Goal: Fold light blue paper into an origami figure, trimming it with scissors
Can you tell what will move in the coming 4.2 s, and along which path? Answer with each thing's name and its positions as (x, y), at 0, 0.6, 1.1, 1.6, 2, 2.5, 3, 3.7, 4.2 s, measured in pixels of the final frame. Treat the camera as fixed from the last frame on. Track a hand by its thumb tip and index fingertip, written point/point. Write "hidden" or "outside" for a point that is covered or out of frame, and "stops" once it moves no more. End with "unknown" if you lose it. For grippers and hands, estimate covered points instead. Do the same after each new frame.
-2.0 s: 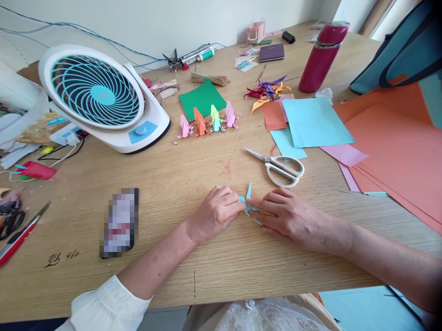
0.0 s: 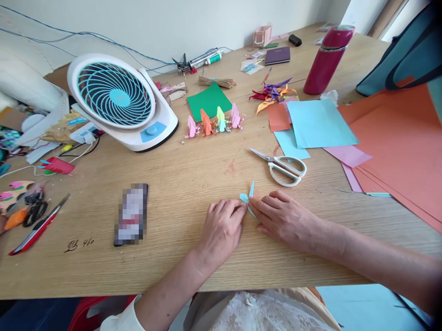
light blue origami figure: (248, 200) (247, 202) (247, 203) (248, 202) (249, 202) (252, 198) (261, 191) (251, 193) (251, 197)
left hand: (242, 218)/(248, 208) (237, 221)/(245, 209) (226, 227)/(237, 212) (226, 210)/(232, 207) (242, 210)/(248, 206) (241, 204)/(247, 200) (247, 190)/(249, 187) (250, 190)/(246, 193) (250, 192)/(242, 201)
right hand: (256, 225)/(254, 216) (257, 224)/(250, 213) (258, 225)/(250, 212) (258, 225)/(249, 212) (259, 221)/(248, 211) (260, 210)/(256, 196) (260, 192)/(261, 197) (249, 198)/(251, 197) (249, 202)/(253, 200)

